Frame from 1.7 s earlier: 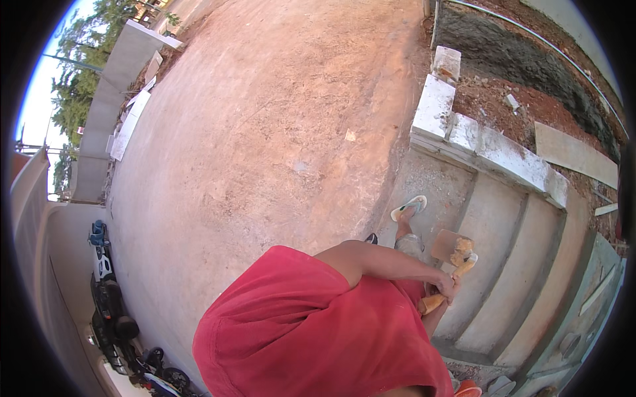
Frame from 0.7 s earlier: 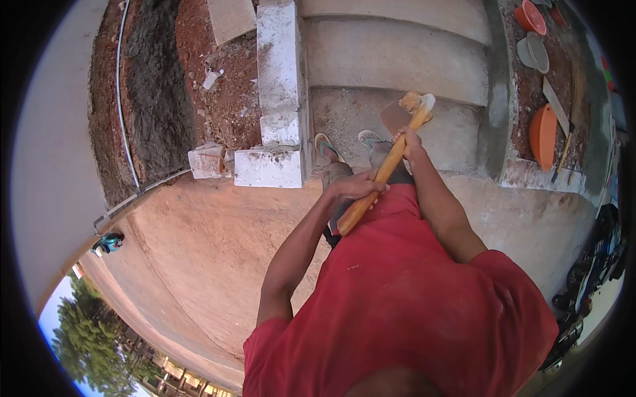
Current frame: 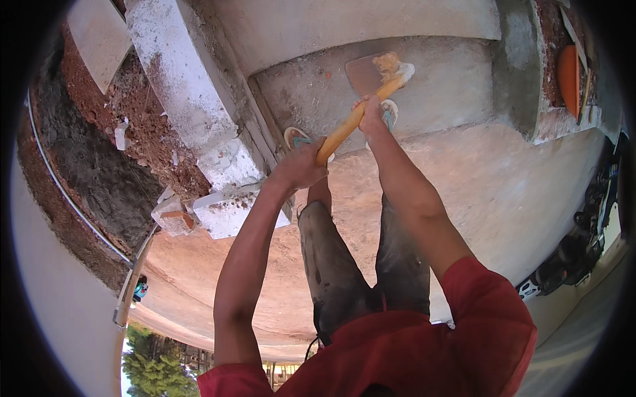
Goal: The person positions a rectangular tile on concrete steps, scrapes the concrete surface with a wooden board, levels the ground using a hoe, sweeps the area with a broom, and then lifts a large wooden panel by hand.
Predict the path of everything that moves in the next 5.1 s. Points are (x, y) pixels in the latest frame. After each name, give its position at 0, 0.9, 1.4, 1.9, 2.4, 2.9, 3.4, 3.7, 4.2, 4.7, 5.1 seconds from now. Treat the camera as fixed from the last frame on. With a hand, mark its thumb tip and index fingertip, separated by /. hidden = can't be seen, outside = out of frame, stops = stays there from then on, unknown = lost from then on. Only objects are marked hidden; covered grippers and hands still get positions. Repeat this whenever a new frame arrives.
hoe with wooden handle: (356, 118) (258, 140) (255, 172) (186, 263) (342, 184) (317, 141) (267, 169) (304, 169) (303, 194) (235, 260) (348, 164)
left hand: (324, 171)/(324, 140) (232, 208)/(222, 192) (212, 296)/(198, 251) (168, 364)/(164, 360) (293, 296)/(290, 282) (273, 207)/(273, 195) (235, 238)/(231, 227) (297, 247)/(284, 216) (250, 333)/(244, 275) (191, 383)/(186, 370) (288, 259)/(288, 236)
right hand: (364, 95)/(362, 98) (273, 110)/(274, 114) (291, 126)/(288, 131) (184, 245)/(187, 243) (354, 138)/(355, 139) (331, 112)/(336, 113) (282, 136)/(283, 138) (305, 125)/(308, 127) (338, 132)/(334, 137) (213, 276)/(213, 272) (384, 105)/(383, 108)

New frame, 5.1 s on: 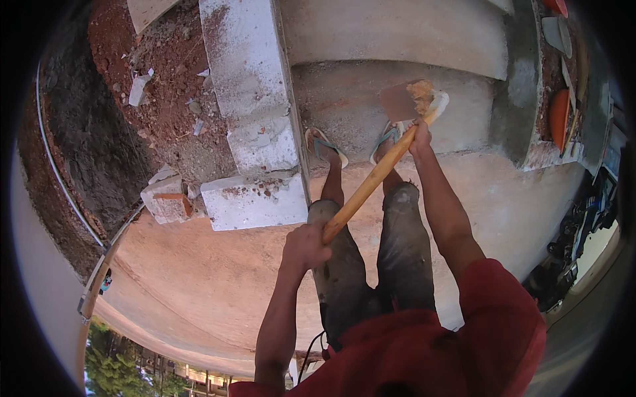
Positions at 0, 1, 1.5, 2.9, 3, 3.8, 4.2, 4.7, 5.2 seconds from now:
hoe with wooden handle: (388, 162) (314, 82) (306, 123) (314, 138) (316, 154) (336, 170) (338, 162) (331, 150) (329, 168)
left hand: (324, 247)/(324, 224) (233, 107)/(240, 102) (257, 187)/(250, 175) (273, 223)/(269, 204) (283, 252)/(278, 233) (312, 253)/(308, 248) (319, 232)/(316, 231) (320, 207)/(318, 209) (319, 228)/(316, 228)
right hand: (415, 119)/(414, 121) (345, 73)/(344, 81) (323, 95)/(315, 103) (318, 119)/(313, 125) (321, 131)/(318, 137) (336, 146)/(339, 148) (337, 134)/(339, 137) (330, 132)/(332, 134) (327, 146)/(327, 149)

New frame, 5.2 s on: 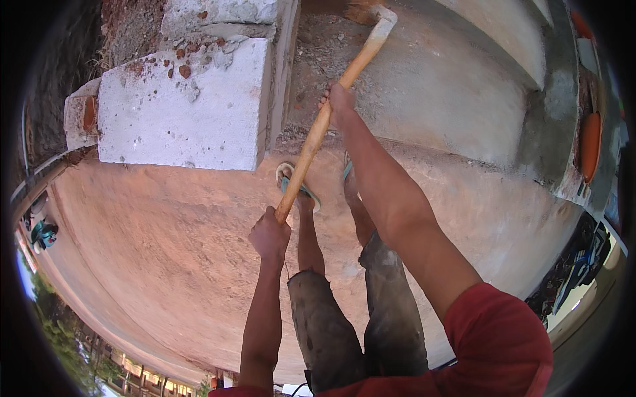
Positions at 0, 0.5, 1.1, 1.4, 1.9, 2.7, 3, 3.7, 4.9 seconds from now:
hoe with wooden handle: (324, 117) (382, 144) (411, 87) (365, 67) (318, 53) hidden hidden (447, 185) (311, 146)
left hand: (279, 221)/(275, 220) (327, 261)/(319, 253) (335, 138)/(319, 117) (244, 120)/(230, 90) (188, 135)/(175, 119) unknown
right hand: (329, 84)/(330, 88) (387, 110)/(389, 113) (426, 69)/(425, 72) (386, 55)/(385, 62) (338, 39)/(337, 49) (452, 31)/(426, 32) unknown

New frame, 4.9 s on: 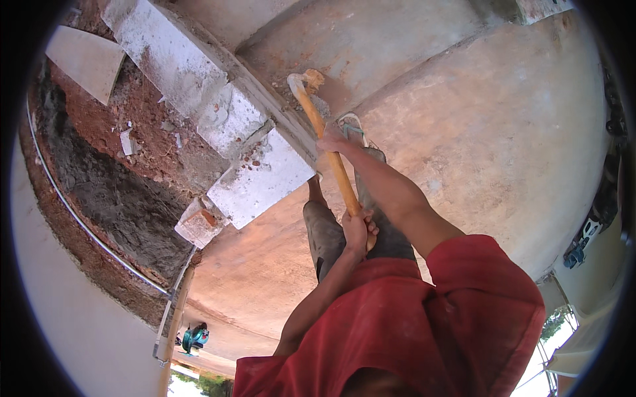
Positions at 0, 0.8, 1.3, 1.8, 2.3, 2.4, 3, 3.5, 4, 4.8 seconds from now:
hoe with wooden handle: (327, 147) (327, 158) (212, 242) (325, 110) (301, 95) (298, 99) (320, 125) (292, 171) (215, 257) (288, 87)
left hand: (368, 210)/(361, 206) (334, 286)/(330, 266) (230, 344)/(228, 342) (309, 239)/(303, 227) (269, 173)/(269, 167) (265, 174)/(263, 169) (290, 191)/(280, 183) (213, 315)/(197, 290) (221, 351)/(218, 349) (304, 194)/(300, 189)
right hand: (318, 144)/(328, 128) (321, 101)/(322, 106) (194, 248)/(200, 243) (322, 55)/(326, 56) (310, 59)/(323, 62) (310, 61)/(326, 64) (324, 102)/(323, 106) (336, 96)/(333, 100) (210, 228)/(214, 224) (282, 50)/(288, 51)

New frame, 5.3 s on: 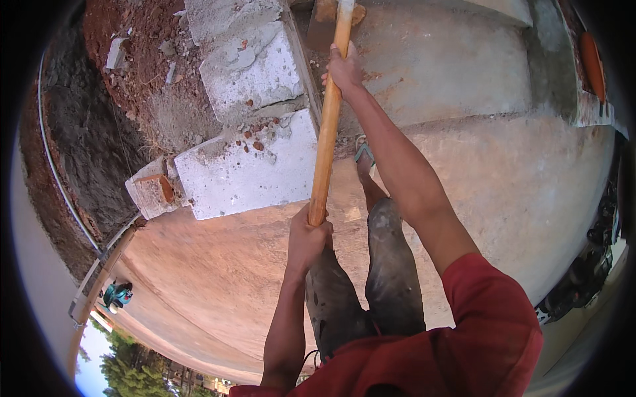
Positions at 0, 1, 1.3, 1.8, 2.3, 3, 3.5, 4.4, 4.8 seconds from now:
hoe with wooden handle: (332, 101) (349, 110) (344, 124) (359, 143) (367, 168) (418, 179) (253, 313) (444, 340) (487, 339)
left hand: (330, 226)/(325, 216) (360, 224)/(356, 216) (367, 245)/(363, 235) (381, 261)/(373, 250) (386, 288)/(378, 276) (444, 264)/(433, 242) outside/(119, 368) (236, 342)/(237, 319) (219, 348)/(227, 333)
right hand: (335, 45)/(339, 46) (341, 50)/(350, 45) (330, 72)/(339, 66) (342, 86)/(352, 84) (355, 121)/(363, 118) (409, 119)/(404, 126) (341, 198)/(339, 200) (526, 291)/(519, 294) (554, 280)/(550, 285)

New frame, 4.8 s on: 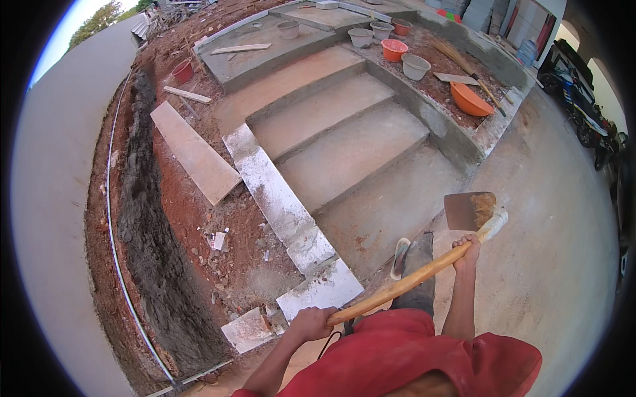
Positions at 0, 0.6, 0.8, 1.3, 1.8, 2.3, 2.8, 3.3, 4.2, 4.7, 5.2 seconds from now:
hoe with wooden handle: (432, 268) (348, 209) (331, 212) (322, 209) (325, 212) (339, 217) (280, 295) (367, 242) (369, 261) (331, 271) (381, 265)
left hand: (331, 325)/(333, 318) (300, 228)/(299, 227) (281, 229)/(279, 229) (263, 232)/(262, 229) (287, 228)/(285, 225) (311, 237)/(306, 229) outside (357, 299)/(354, 296) (358, 281)/(350, 278) outside/(241, 389) (341, 374)/(337, 370)
right hand: (467, 234)/(469, 237) (366, 198)/(366, 206) (351, 200)/(351, 210) (338, 199)/(337, 209) (337, 206)/(334, 213) (353, 207)/(350, 213) (292, 269)/(290, 269) (368, 218)/(369, 222) (373, 250)/(372, 254) (332, 253)/(335, 251) (382, 242)/(385, 242)

